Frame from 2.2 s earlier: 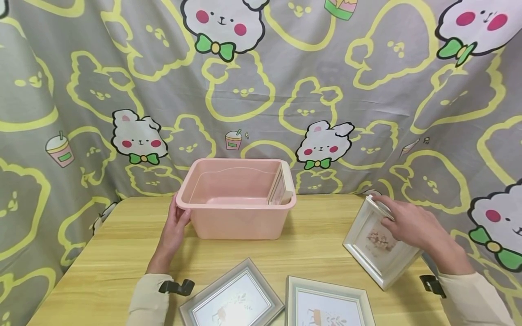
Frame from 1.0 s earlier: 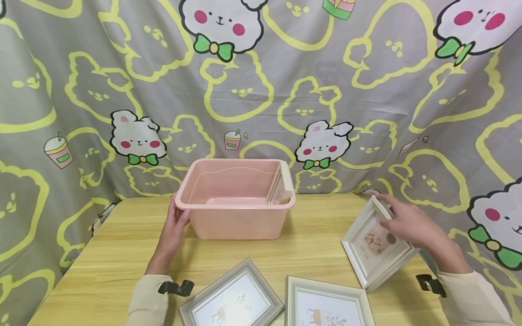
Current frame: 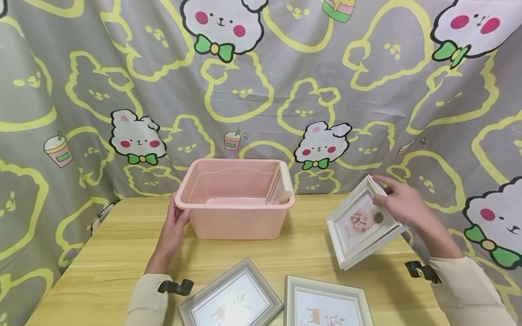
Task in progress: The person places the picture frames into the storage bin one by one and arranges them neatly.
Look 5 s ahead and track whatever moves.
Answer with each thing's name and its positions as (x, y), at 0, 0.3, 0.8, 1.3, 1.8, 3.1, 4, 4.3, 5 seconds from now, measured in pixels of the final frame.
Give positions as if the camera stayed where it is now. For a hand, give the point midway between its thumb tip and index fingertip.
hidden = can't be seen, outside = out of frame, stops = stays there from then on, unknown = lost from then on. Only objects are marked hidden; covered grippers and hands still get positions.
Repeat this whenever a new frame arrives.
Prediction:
white picture frame with pink flower print: (364, 223) (358, 215) (349, 203) (344, 198) (338, 188) (314, 177) (307, 169) (305, 169) (298, 168)
right hand: (375, 187) (370, 180) (371, 170) (370, 164) (365, 157) (344, 150) (338, 145) (334, 145) (320, 142)

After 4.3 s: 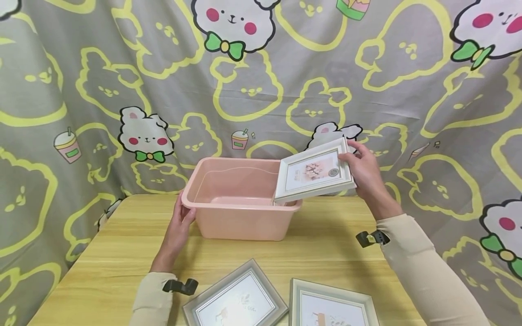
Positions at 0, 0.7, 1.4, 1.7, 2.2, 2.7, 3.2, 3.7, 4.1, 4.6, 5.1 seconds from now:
white picture frame with pink flower print: (315, 170) (307, 169) (298, 169) (295, 171) (289, 174) (285, 178) (283, 181) (281, 182) (280, 183) (278, 184) (277, 186)
right hand: (345, 147) (331, 143) (319, 143) (315, 144) (304, 146) (297, 151) (292, 155) (289, 158) (287, 160) (285, 163) (284, 166)

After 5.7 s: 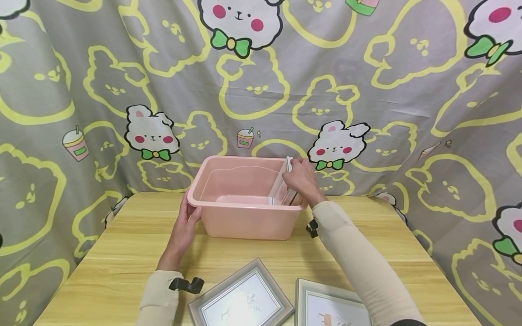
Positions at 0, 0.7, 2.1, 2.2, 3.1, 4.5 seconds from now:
right hand: (290, 166) (286, 173) (293, 201) (294, 204) (309, 233) (334, 295)

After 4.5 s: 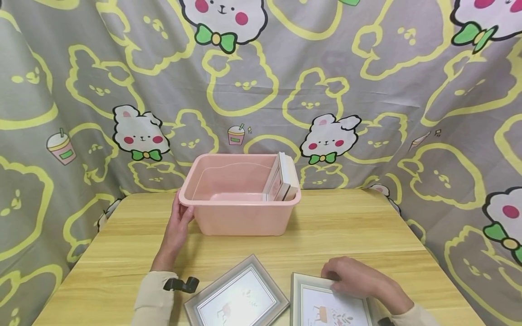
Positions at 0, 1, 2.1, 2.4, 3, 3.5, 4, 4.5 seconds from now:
cream and blue picture frame with deer print: (334, 312) (334, 305) (334, 301) (334, 301) (336, 297) (337, 293) (339, 290) (343, 283)
right hand: (328, 289) (325, 277) (359, 284) (358, 282) (359, 274) (359, 265) (361, 258) (367, 251)

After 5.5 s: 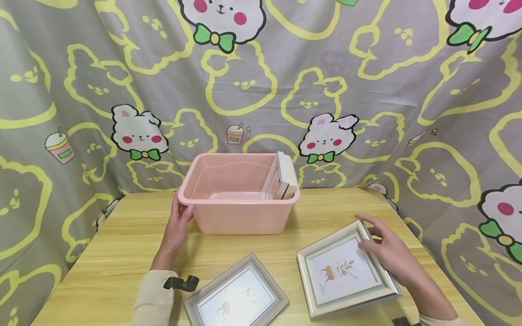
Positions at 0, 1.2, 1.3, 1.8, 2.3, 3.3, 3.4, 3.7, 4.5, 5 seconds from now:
cream and blue picture frame with deer print: (343, 271) (337, 264) (335, 263) (335, 260) (335, 236) (334, 195) (334, 194) (332, 187) (325, 167) (320, 159)
right hand: (358, 229) (339, 223) (338, 223) (340, 217) (341, 194) (345, 152) (345, 150) (344, 144) (334, 126) (329, 115)

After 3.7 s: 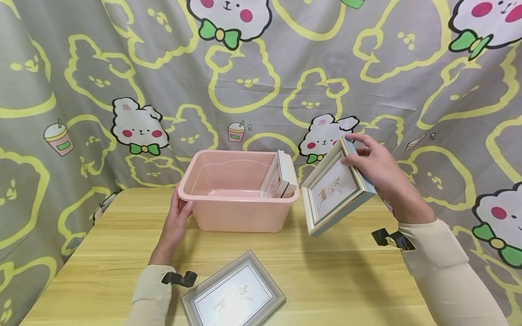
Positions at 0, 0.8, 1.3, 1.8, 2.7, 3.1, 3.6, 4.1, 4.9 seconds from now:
cream and blue picture frame with deer print: (334, 187) (327, 167) (323, 159) (313, 149) (291, 149) (287, 147) (271, 144) (275, 149) (281, 155)
right hand: (346, 145) (337, 126) (333, 116) (327, 106) (309, 108) (303, 107) (287, 102) (288, 109) (293, 119)

